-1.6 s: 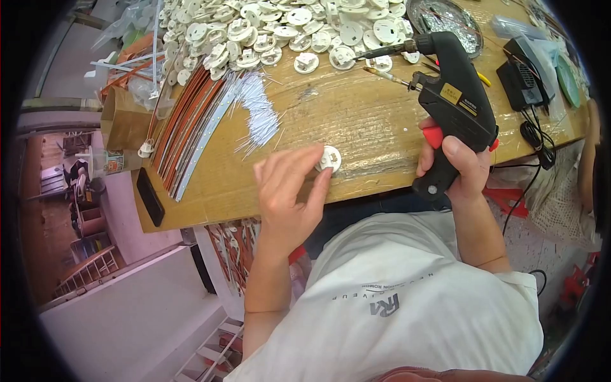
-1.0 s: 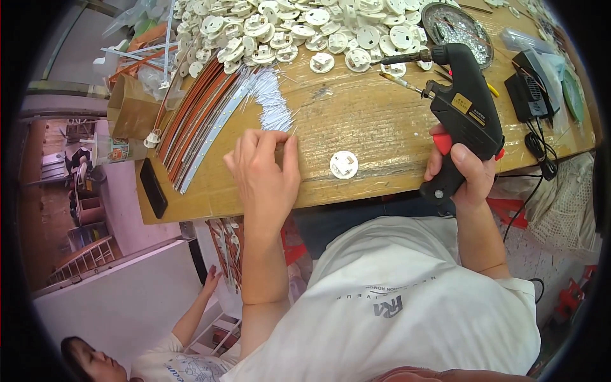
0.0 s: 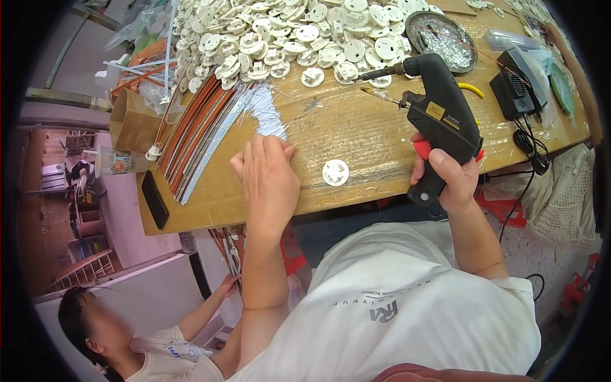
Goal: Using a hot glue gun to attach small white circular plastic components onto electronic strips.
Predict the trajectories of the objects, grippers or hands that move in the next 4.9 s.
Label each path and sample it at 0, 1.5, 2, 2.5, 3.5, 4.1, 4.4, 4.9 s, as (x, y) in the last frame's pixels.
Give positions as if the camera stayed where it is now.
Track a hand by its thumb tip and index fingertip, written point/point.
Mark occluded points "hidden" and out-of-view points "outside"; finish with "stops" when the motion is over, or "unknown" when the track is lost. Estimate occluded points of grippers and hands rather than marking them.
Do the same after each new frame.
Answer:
black soldering gun with red trigger: (441, 113) (415, 168) (414, 168) (413, 170) (413, 170) (427, 149) (405, 138) (341, 142)
right hand: (433, 155)/(419, 127) (424, 219)/(418, 204) (422, 218)/(417, 203) (421, 220)/(419, 206) (421, 222)/(418, 204) (421, 210)/(420, 159) (401, 194)/(386, 166) (351, 188)/(347, 167)

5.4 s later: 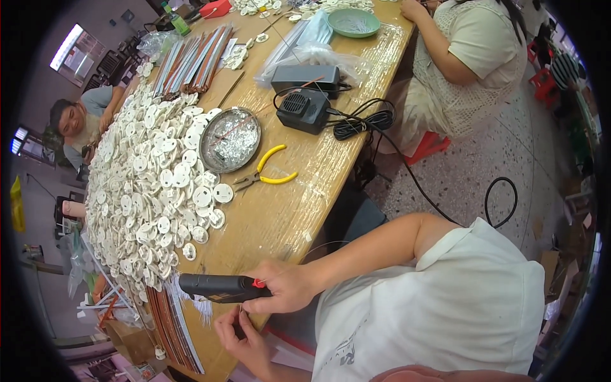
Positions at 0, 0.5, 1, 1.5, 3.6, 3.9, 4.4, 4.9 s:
black soldering gun with red trigger: (222, 287) (223, 292) (222, 290) (240, 270) hidden hidden (242, 259) (264, 244)
right hand: (253, 308)/(247, 296) (252, 311)/(245, 299) (252, 310)/(232, 296) (267, 296)/(250, 290) unknown

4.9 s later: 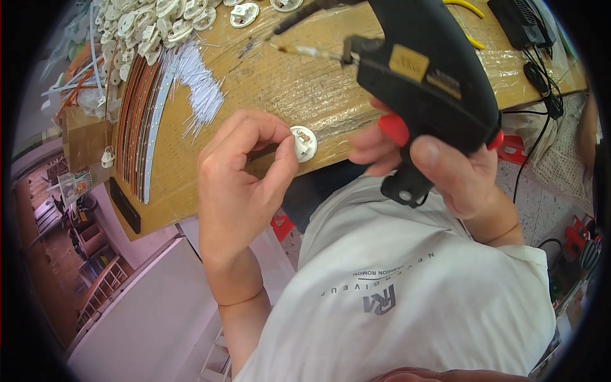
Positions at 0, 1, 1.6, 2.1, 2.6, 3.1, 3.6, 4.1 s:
black soldering gun with red trigger: (428, 72) (411, 127) (408, 127) (432, 114) (435, 112) (393, 75) (359, 76) (404, 26)
white round plastic base: (303, 144) (303, 144) (304, 144) (303, 145) (303, 144) (299, 145) (299, 141) (287, 135)
short white wire: (295, 137) (296, 135) (296, 135) (295, 136) (295, 135) (284, 141) (272, 147) (261, 152)
left hand: (287, 141)/(282, 141) (287, 142)/(282, 140) (288, 142)/(283, 140) (287, 143)/(283, 142) (286, 141)/(282, 139) (280, 138)/(270, 134) (283, 127)/(269, 125) (168, 105)/(160, 107)
right hand: (415, 139)/(384, 111) (424, 183)/(412, 168) (422, 185)/(405, 164) (439, 176)/(415, 147) (440, 176)/(412, 149) (397, 148)/(349, 123) (364, 139)/(331, 115) (410, 85)/(372, 73)

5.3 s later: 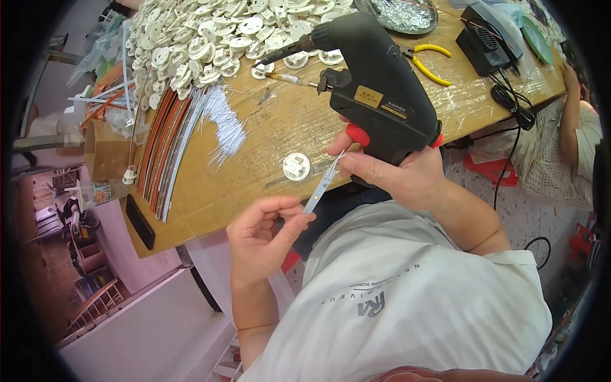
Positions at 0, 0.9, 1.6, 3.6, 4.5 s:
black soldering gun with red trigger: (378, 94) (363, 137) (396, 181) (393, 186) (398, 181)
long thin LED strip: (318, 194) (326, 202) (297, 215) stops
left hand: (303, 216)/(293, 198) (326, 206)/(319, 202) (301, 185)/(294, 186) stops
right hand: (347, 160)/(340, 122) (349, 195)/(341, 176) (412, 203)/(394, 188) (411, 209)/(399, 192) (411, 206)/(399, 191)

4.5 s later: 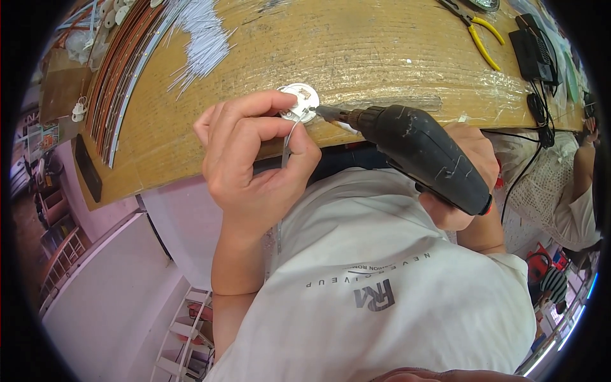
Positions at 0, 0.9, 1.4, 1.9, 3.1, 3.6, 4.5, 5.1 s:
black soldering gun with red trigger: (425, 156) (389, 96) (348, 43) (303, 68) (430, 90) (424, 90) (436, 106) (419, 115)
white round plastic base: (300, 102) (278, 104) (274, 105) (285, 114) (310, 111) stops
long thin LED strip: (284, 167) hidden hidden hidden (280, 135) (278, 133) (275, 141) (275, 144)
left hand: (294, 129)/(287, 131) (255, 123)/(253, 118) (263, 117)/(258, 104) (280, 139)/(278, 134) (294, 120)/(293, 119) (290, 117)/(292, 113) stops
right hand: (431, 190)/(425, 169) (392, 166)/(385, 111) (352, 131)/(352, 101) (318, 139)/(324, 98) (420, 156)/(425, 136) (416, 158)/(426, 131) (437, 175)/(434, 143) (423, 178)/(418, 164)

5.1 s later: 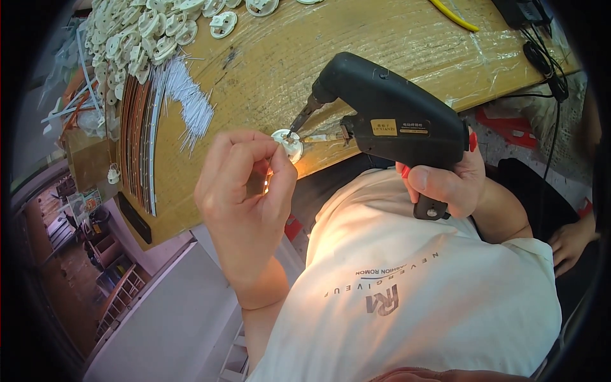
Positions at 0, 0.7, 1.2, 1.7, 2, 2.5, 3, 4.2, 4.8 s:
black soldering gun with red trigger: (396, 115) (394, 115) (409, 101) (420, 101) (449, 75) (408, 65) (371, 96) (429, 16) (411, 22)
white round plastic base: (288, 145) (290, 143) (289, 144) (288, 144) (279, 146) (278, 148) (315, 186) (219, 234) hidden
long thin LED strip: (267, 180) (269, 179) (269, 180) (272, 218) (274, 240) (291, 222) (291, 201) (211, 253) hidden
left hand: (277, 155)/(274, 152) (278, 153)/(275, 152) (279, 152)/(274, 150) (278, 151)/(275, 148) (269, 155)/(266, 150) (296, 159)/(268, 135) (327, 209)/(304, 169) (230, 245)/(212, 223) (250, 231)/(242, 222)
right hand: (413, 178)/(406, 165) (411, 174)/(412, 171) (421, 171)/(406, 149) (435, 170)/(411, 161) (458, 152)/(423, 124) (418, 151)/(386, 107) (383, 187)/(342, 161) (437, 87)/(390, 64) (423, 89)/(379, 71)

